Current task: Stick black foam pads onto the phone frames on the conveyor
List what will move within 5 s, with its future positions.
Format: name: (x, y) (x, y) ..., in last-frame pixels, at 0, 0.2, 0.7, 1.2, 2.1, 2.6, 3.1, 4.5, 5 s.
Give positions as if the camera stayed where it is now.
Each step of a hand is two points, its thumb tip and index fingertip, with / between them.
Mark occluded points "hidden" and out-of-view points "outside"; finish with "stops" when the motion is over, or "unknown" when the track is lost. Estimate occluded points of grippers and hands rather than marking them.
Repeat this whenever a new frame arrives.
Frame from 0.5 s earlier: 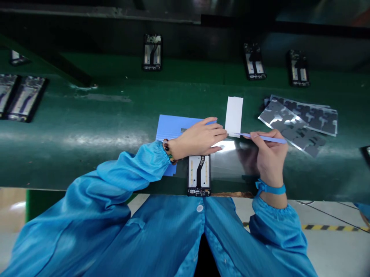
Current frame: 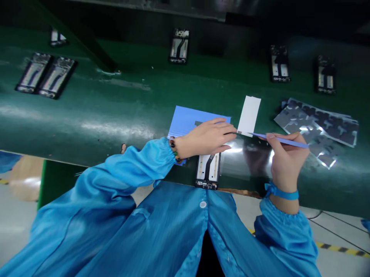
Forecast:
blue tweezers: (279, 140) (274, 138) (277, 137) (281, 141) (280, 148) (273, 140) (284, 161) (271, 180) (309, 132)
left hand: (228, 147)/(233, 141) (235, 146)/(240, 136) (234, 144)/(240, 135) (226, 147)/(228, 143) (236, 139)/(240, 133) (237, 140)/(242, 133) (229, 152)/(234, 142) (194, 186)/(197, 187) (194, 188)/(195, 190)
right hand: (266, 135)/(279, 142) (262, 132)/(273, 138) (266, 130)/(277, 139) (268, 135)/(279, 143) (271, 137)/(282, 146) (265, 133)/(272, 140) (272, 153)/(283, 163) (258, 173)/(262, 174) (281, 132)/(299, 123)

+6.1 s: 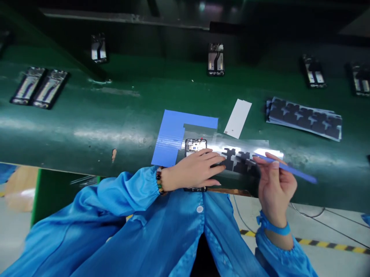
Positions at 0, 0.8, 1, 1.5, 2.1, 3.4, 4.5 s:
blue tweezers: (284, 167) (264, 162) (256, 169) (225, 165) (222, 167) (258, 157) (257, 152)
black phone frame: (196, 163) (196, 163) (195, 164) (196, 166) (199, 168) (199, 104) hidden
black foam pad: (229, 159) (224, 154) (223, 157) (199, 155) (197, 157) (199, 96) hidden
left hand: (220, 184)/(224, 169) (212, 169)/(215, 154) (194, 152)/(199, 141) (192, 152)/(200, 140) (192, 152)/(200, 142) (184, 110)/(201, 109) unknown
right hand: (273, 163)/(266, 155) (254, 155)/(266, 164) (245, 161)/(257, 171) (216, 157)/(226, 168) (213, 159)/(220, 169) (249, 148)/(256, 156) (253, 146)/(253, 149)

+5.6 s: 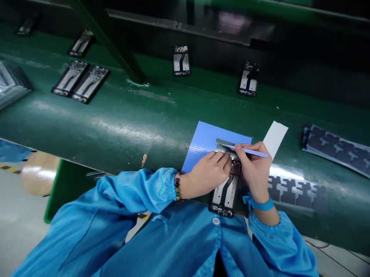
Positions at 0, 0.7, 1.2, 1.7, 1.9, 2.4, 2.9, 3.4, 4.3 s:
blue tweezers: (247, 150) (260, 178) (285, 183) (323, 206) (309, 204) (278, 197) (265, 191) stops
black foam pad: hidden hidden hidden (273, 189) (271, 187) (245, 181) (231, 178) stops
left hand: (228, 169)/(229, 159) (226, 170)/(231, 163) (223, 172)/(224, 170) (253, 210)/(255, 195) (255, 219)/(257, 196) (229, 172)/(237, 160) (227, 170)/(237, 161) (228, 169)/(237, 161) (225, 171)/(236, 169)
right hand: (235, 145)/(245, 151) (249, 170)/(258, 179) (268, 174)/(280, 184) (306, 191)/(319, 205) (298, 194)/(310, 207) (267, 186)/(278, 199) (254, 179)/(265, 192) (256, 182)/(266, 195) (260, 182)/(268, 195)

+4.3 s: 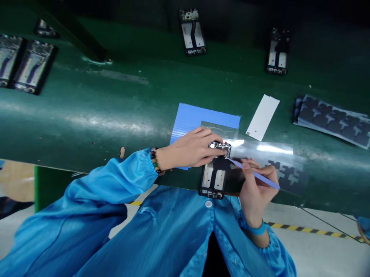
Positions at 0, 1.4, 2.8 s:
blue tweezers: (254, 174) (288, 144) (259, 198)
left hand: (213, 156)/(224, 152) (242, 140)/(250, 136) (210, 192)/(207, 186)
right hand: (248, 163)/(256, 175) (278, 137)/(289, 145) (250, 188)/(264, 201)

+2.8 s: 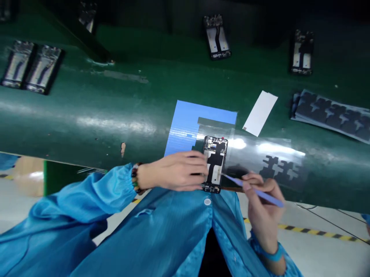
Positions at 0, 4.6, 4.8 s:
blue tweezers: (254, 191) (284, 166) (286, 168)
black phone frame: (213, 165) (245, 43) (245, 43)
black phone frame: (217, 36) (206, 168) (208, 168)
black foam pad: (215, 158) (245, 36) (245, 36)
left hand: (206, 185)/(203, 180) (211, 151)/(216, 140) (213, 152)/(215, 139)
right hand: (245, 182)/(259, 195) (279, 162)/(282, 162) (280, 162)/(281, 161)

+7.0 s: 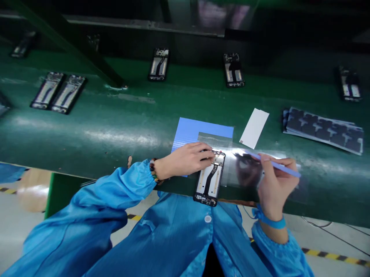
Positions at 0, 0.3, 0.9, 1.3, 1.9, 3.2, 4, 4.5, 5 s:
blue tweezers: (273, 163) (276, 151) (274, 150) (272, 150) (250, 198) (304, 189) (295, 180) (241, 167) (238, 166)
black phone frame: (210, 178) (210, 178) (210, 178) (210, 178) (210, 176) (209, 166) stops
black foam pad: hidden hidden hidden hidden (271, 179) (271, 179) (256, 166) (214, 158) (213, 159)
left hand: (208, 163)/(210, 164) (233, 154)/(236, 147) (235, 151)/(240, 144) (234, 151)/(239, 143) (201, 198)/(217, 172) (224, 200)/(223, 192) (221, 157)/(224, 147) (206, 152)/(211, 144) (206, 151)/(211, 144)
right hand: (262, 156)/(271, 164) (266, 142)/(277, 151) (262, 143)/(273, 151) (261, 143)/(270, 151) (238, 190)/(248, 201) (293, 180)/(301, 189) (284, 171)/(295, 181) (232, 157)/(241, 168) (230, 157)/(239, 168)

